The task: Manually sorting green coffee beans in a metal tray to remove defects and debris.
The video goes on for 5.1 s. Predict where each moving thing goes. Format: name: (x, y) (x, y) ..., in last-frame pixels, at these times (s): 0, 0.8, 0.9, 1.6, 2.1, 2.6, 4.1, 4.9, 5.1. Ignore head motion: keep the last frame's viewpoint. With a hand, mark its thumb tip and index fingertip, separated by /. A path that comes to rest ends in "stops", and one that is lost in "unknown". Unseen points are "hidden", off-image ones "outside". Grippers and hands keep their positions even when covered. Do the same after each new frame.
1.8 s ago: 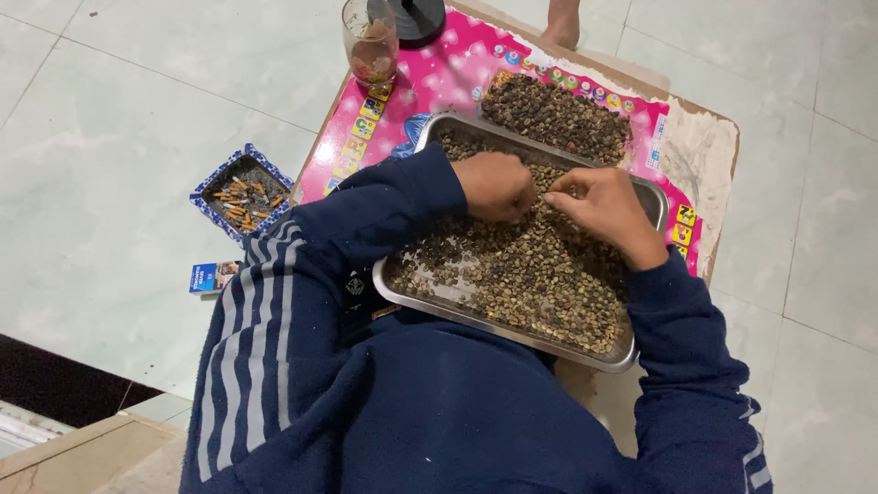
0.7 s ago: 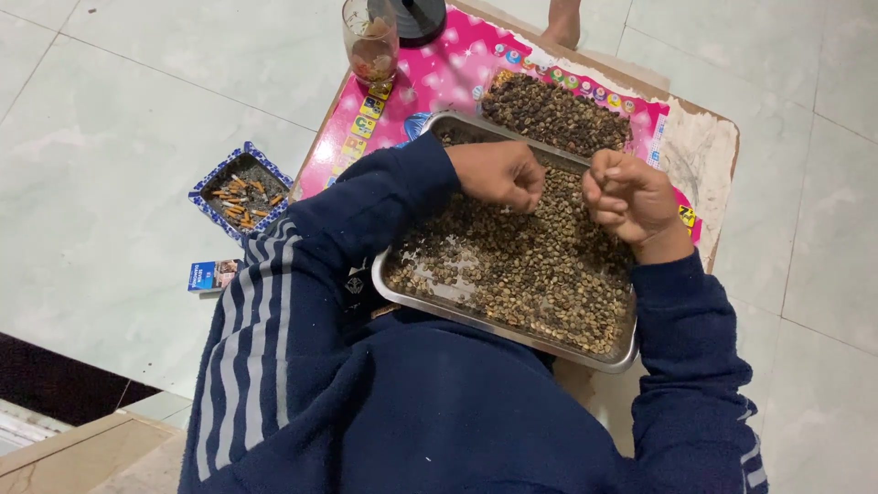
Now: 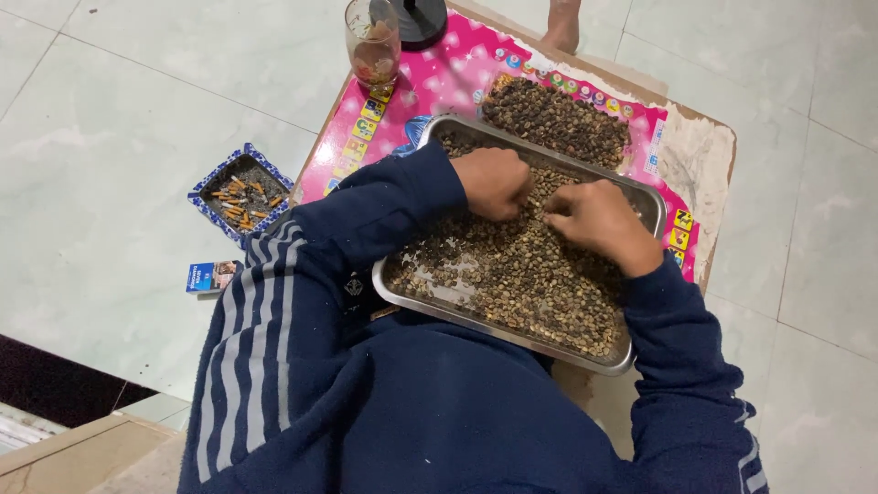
left hand: (517, 200)/(503, 207) (503, 202)/(494, 201) (504, 204)/(494, 205) (506, 188)/(498, 192) (511, 211)/(501, 209) (518, 201)/(506, 198) (527, 181)/(508, 186) (531, 207)/(521, 211) (530, 173)/(520, 188)
right hand: (553, 220)/(552, 209) (548, 217)/(550, 212) (548, 215)/(552, 213) (551, 210)/(554, 209) (605, 171)/(593, 176) (548, 211)/(548, 203) (541, 202)/(553, 212) (543, 215)/(540, 211) (539, 210)/(533, 208)

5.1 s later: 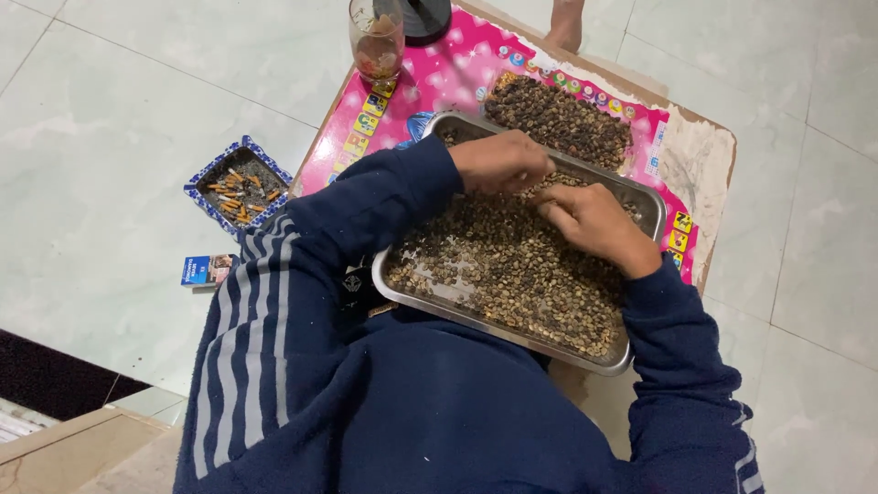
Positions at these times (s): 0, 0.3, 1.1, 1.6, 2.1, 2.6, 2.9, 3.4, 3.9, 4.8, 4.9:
left hand: (538, 174)/(528, 188) (521, 203)/(517, 203) (520, 217)/(511, 221) (582, 45)/(571, 57) (532, 116)/(526, 112) (469, 209)/(488, 190) (514, 204)/(511, 205) (465, 205)/(474, 201) (480, 322)/(484, 322) (498, 200)/(518, 201) (500, 189)/(513, 189)
right hand: (545, 212)/(538, 209) (545, 231)/(542, 226) (596, 207)/(589, 208) (645, 75)/(628, 115) (606, 139)/(601, 109) (553, 258)/(562, 225) (543, 214)/(544, 213) (585, 254)/(584, 235) (524, 322)/(517, 317) (552, 232)/(539, 199) (562, 223)/(548, 197)

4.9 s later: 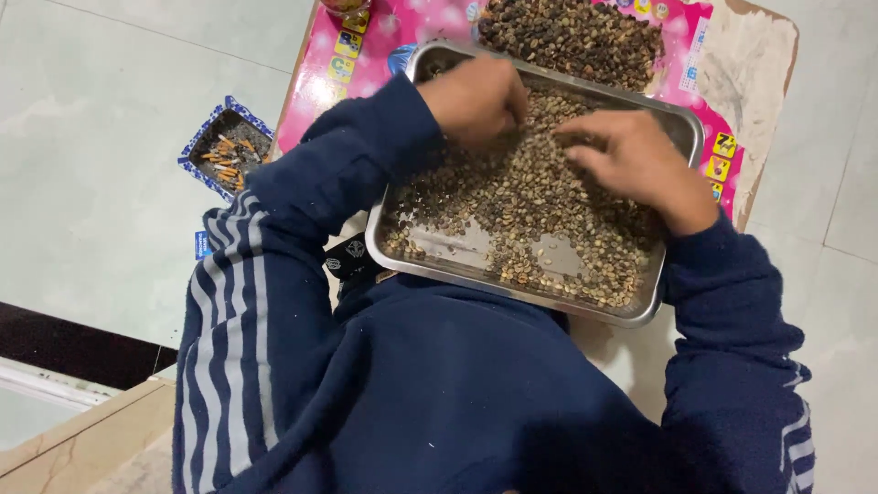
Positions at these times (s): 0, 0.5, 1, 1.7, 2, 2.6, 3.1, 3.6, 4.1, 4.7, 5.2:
left hand: (501, 124)/(517, 121) (497, 101)/(509, 100) (519, 113)/(530, 111) (546, 97)/(538, 110) (515, 138)/(535, 130) (519, 160)/(534, 146) (534, 124)/(537, 122) (533, 147)/(534, 140) (519, 134)/(525, 128) (539, 160)/(543, 152) (519, 161)/(516, 160)
right hand: (575, 155)/(557, 127) (561, 131)/(555, 118) (592, 118)/(592, 117) (576, 166)/(573, 154) (582, 140)/(577, 129) (575, 140)/(578, 139) (585, 147)/(567, 147) (570, 166)/(571, 158) (568, 149)/(569, 134) (562, 166)/(561, 157) (560, 154)/(563, 158)

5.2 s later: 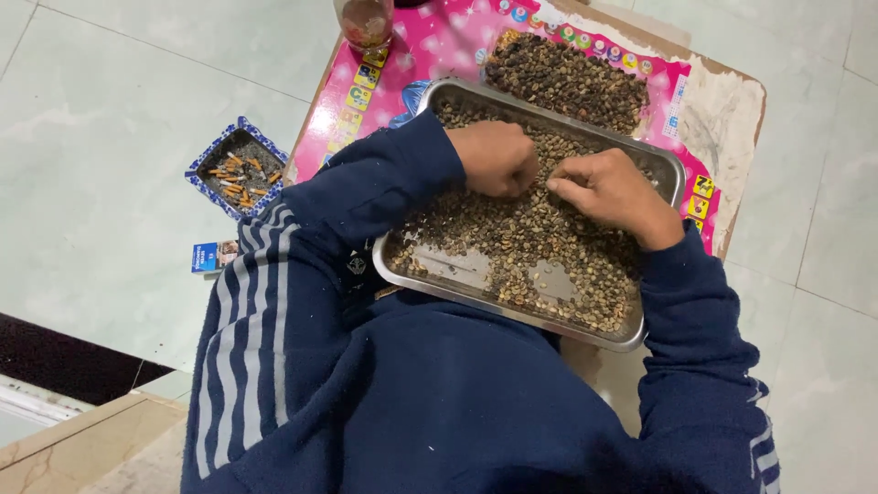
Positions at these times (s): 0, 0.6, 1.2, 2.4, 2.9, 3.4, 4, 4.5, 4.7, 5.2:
left hand: (517, 191)/(514, 190) (540, 147)/(528, 153) (510, 193)/(510, 186) (504, 191)/(501, 187) (508, 185)/(514, 175) (524, 167)/(514, 168) (508, 196)/(520, 178) (521, 178)/(516, 173) (521, 176)/(516, 180) (513, 148)/(511, 158)
right hand: (556, 187)/(558, 191) (557, 190)/(554, 186) (556, 192)/(554, 178) (555, 198)/(557, 194) (559, 188)/(558, 173) (557, 186)/(556, 185) (560, 200)/(560, 186) (558, 194)/(559, 191) (554, 194)/(551, 182) (553, 196)/(553, 182)

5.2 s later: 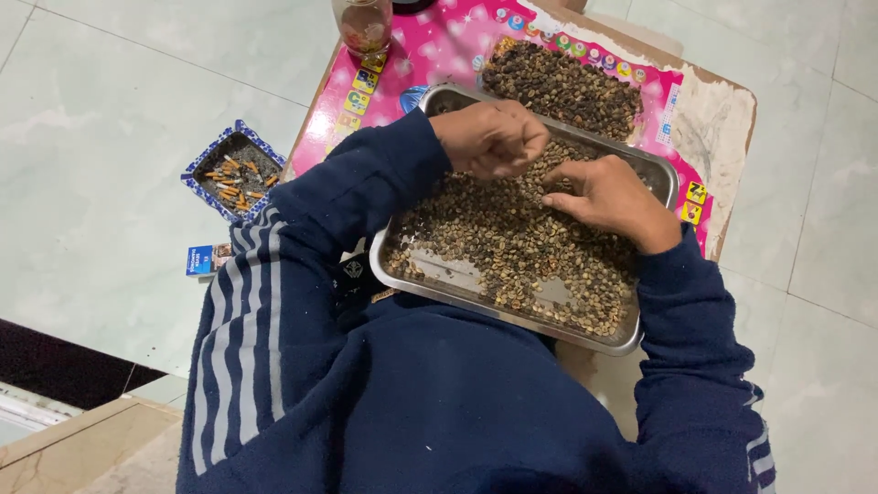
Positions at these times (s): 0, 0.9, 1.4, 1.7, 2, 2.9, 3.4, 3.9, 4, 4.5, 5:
left hand: (512, 153)/(510, 163) (545, 128)/(515, 141) outside/(609, 37) (520, 62)/(524, 49) (450, 68)/(460, 49) (464, 65)/(468, 60) (459, 81)/(472, 71) (513, 219)/(519, 212) (510, 242)/(523, 232) (537, 173)/(530, 171) (523, 148)/(530, 145)
right hand: (551, 202)/(551, 188) (557, 196)/(553, 181) (637, 30)/(601, 14) (609, 129)/(606, 110) (587, 139)/(601, 108) (588, 135)/(592, 121) (590, 136)/(593, 121) (557, 225)/(568, 206) (555, 231)/(565, 211) (563, 181)/(555, 174) (572, 176)/(562, 170)

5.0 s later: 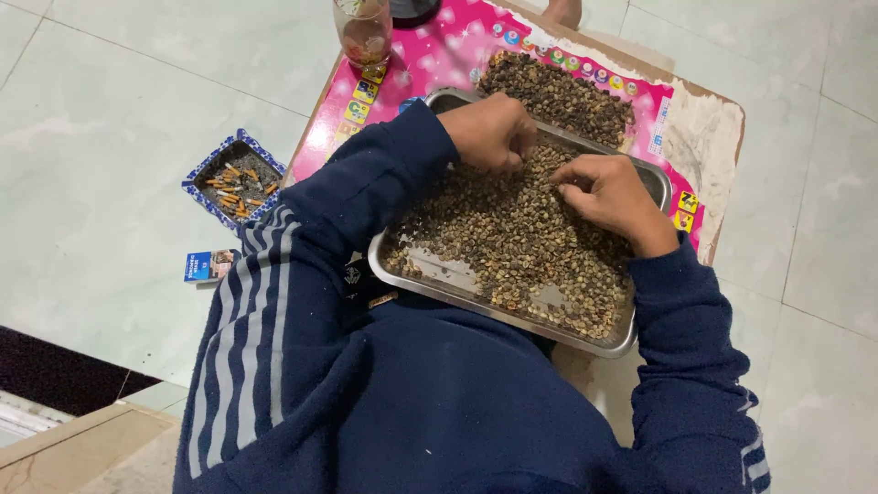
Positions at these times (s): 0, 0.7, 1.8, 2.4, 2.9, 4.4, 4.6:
left hand: (519, 162)/(526, 159) (540, 155)/(554, 147) (509, 181)/(500, 185) (536, 128)/(546, 139) (489, 199)/(481, 187) (504, 183)/(498, 168) (494, 203)/(488, 186)
right hand: (567, 189)/(557, 184) (561, 197)/(547, 190) (564, 184)/(553, 173) (545, 219)/(544, 209) (546, 232)/(557, 213) (594, 235)/(605, 224) (570, 235)/(573, 229)

